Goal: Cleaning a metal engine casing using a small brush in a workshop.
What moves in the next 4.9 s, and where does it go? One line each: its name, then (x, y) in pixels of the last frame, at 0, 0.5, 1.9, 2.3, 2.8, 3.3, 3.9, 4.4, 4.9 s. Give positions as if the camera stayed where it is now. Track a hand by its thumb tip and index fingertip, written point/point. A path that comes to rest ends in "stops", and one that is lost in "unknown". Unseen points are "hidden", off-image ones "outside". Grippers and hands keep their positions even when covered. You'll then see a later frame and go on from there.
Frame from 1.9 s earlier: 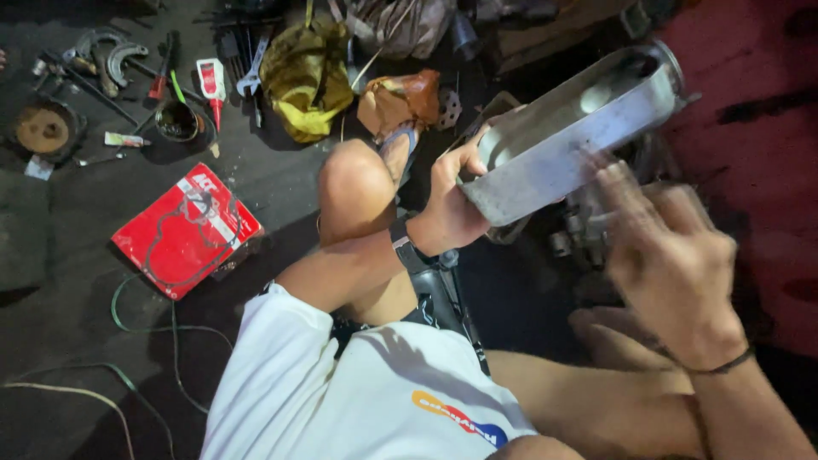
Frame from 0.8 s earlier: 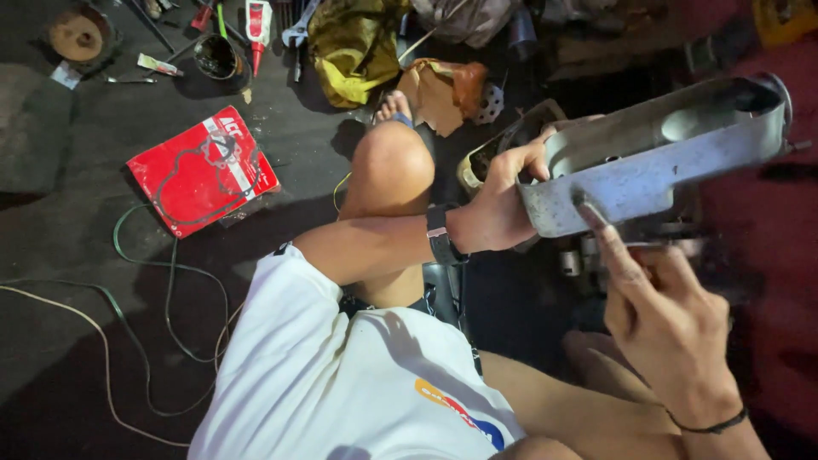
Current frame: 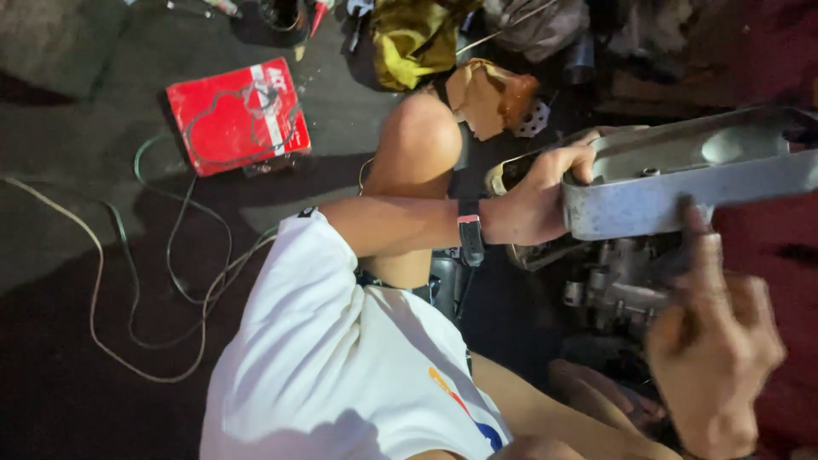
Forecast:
silver metal engine casing: (693, 176) (550, 158) (594, 168) (636, 185) (660, 186) (702, 203) (678, 207) (656, 186) (637, 182)
red-handled toothbrush: (697, 225) (584, 206) (664, 207) (602, 259) (711, 230) (637, 269) (612, 267) (669, 230) (646, 218)
left hand: (590, 176)/(578, 177) (447, 171)/(436, 189) (498, 169)/(489, 173) (543, 208)/(519, 202) (549, 189)/(551, 191) (575, 202)/(582, 194) (567, 215)/(590, 201) (551, 198)/(563, 189) (537, 188)/(522, 193)
right hand: (695, 296)/(703, 232) (621, 257)/(595, 208) (665, 285)/(668, 211) (625, 320)/(607, 259) (716, 299)/(718, 240) (657, 339)/(645, 276) (638, 333)/(617, 272) (684, 298)/(671, 222) (672, 277)/(646, 208)

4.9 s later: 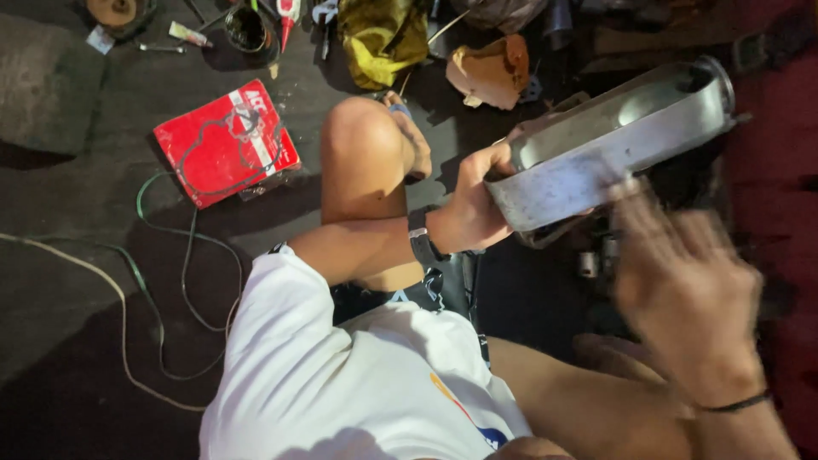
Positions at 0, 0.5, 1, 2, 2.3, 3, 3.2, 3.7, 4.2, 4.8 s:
silver metal engine casing: (608, 147) (603, 145) (608, 153) (625, 153) (613, 156) (614, 160) (613, 154) (625, 174) (632, 177) (623, 184)
red-handled toothbrush: (619, 185) (602, 194) (593, 209) (578, 212) (554, 225) (581, 213) (648, 192) (619, 217) (651, 217) (720, 212)
left hand: (510, 168)/(495, 176) (513, 161)/(500, 173) (522, 167)/(520, 179) (536, 173)/(523, 172) (525, 173)/(566, 140) (520, 181)/(570, 138) (521, 178)/(567, 134) (527, 188)/(572, 150) (531, 193)/(575, 149) (525, 204)/(583, 153)
right hand: (653, 241)/(616, 175) (627, 253)/(604, 190) (625, 254)/(591, 198) (612, 262)/(583, 210) (596, 284)/(557, 227) (615, 276)/(591, 218) (660, 269)/(657, 198) (653, 270)/(628, 216) (666, 281)/(656, 218) (723, 258)/(733, 218)

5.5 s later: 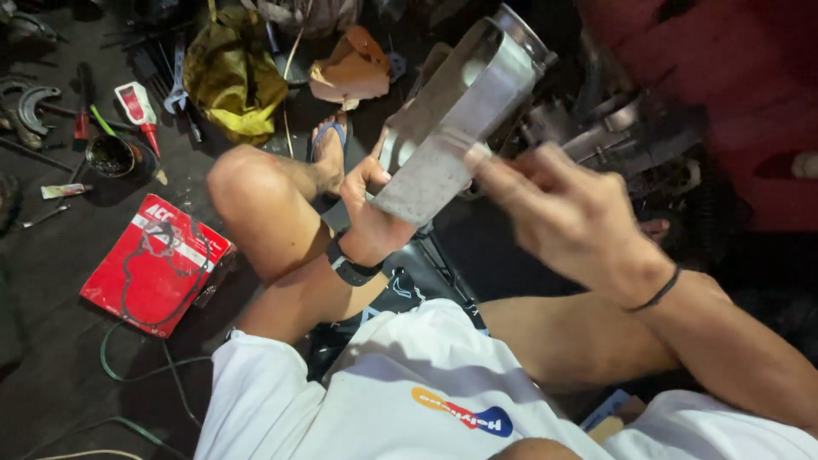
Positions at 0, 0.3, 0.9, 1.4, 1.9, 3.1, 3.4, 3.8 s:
red-handled toothbrush: (470, 152) (472, 160) (500, 120) (506, 119) (493, 139) (456, 208) (449, 183) (450, 186)
left hand: (386, 182)/(397, 145) (389, 185)/(406, 123) (382, 190)/(405, 114) (384, 187)/(401, 117) (380, 188)/(402, 117) (384, 185)/(408, 111) (385, 182)/(398, 121) (383, 181)/(400, 114)
right hand: (516, 179)/(474, 153) (520, 189)/(472, 161) (548, 169)/(504, 125) (553, 160)/(512, 118) (543, 168)/(494, 136) (485, 224)/(437, 205) (492, 207)/(450, 185) (501, 205)/(448, 185)

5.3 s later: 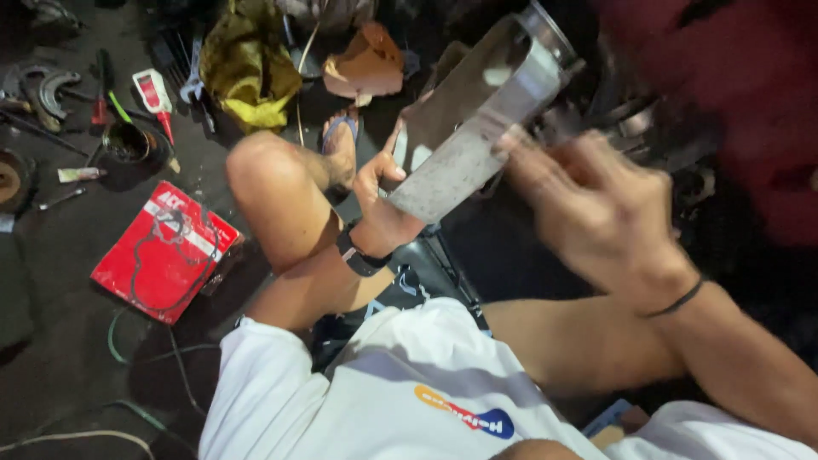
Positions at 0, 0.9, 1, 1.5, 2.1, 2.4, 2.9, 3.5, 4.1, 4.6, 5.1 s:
silver metal engine casing: (477, 115) (479, 118) (476, 118) (472, 111) (476, 109) (470, 110) (454, 100) (426, 77) (435, 100) (424, 118) (449, 112)
red-handled toothbrush: (505, 139) (520, 156) (476, 193) (521, 121) (526, 112) (528, 97) (457, 155) (422, 152) (468, 160) (491, 131) (494, 98)
left hand: (401, 176)/(418, 112) (397, 177)/(431, 100) (400, 177)/(423, 109) (401, 175)/(421, 103) (405, 173)/(419, 117) (399, 171)/(417, 101) (393, 167)/(397, 118) (356, 148)/(354, 156) (366, 161)/(383, 148) (372, 172)/(383, 111) (384, 170)/(405, 103)
right hand: (549, 160)/(504, 131) (540, 169)/(510, 156) (514, 197)/(470, 186) (546, 139)/(515, 118) (560, 152)/(521, 124) (566, 122)/(536, 100) (511, 186)/(454, 157) (486, 176)/(419, 154) (510, 185)/(449, 164) (518, 139)/(514, 119) (537, 157)/(492, 101)

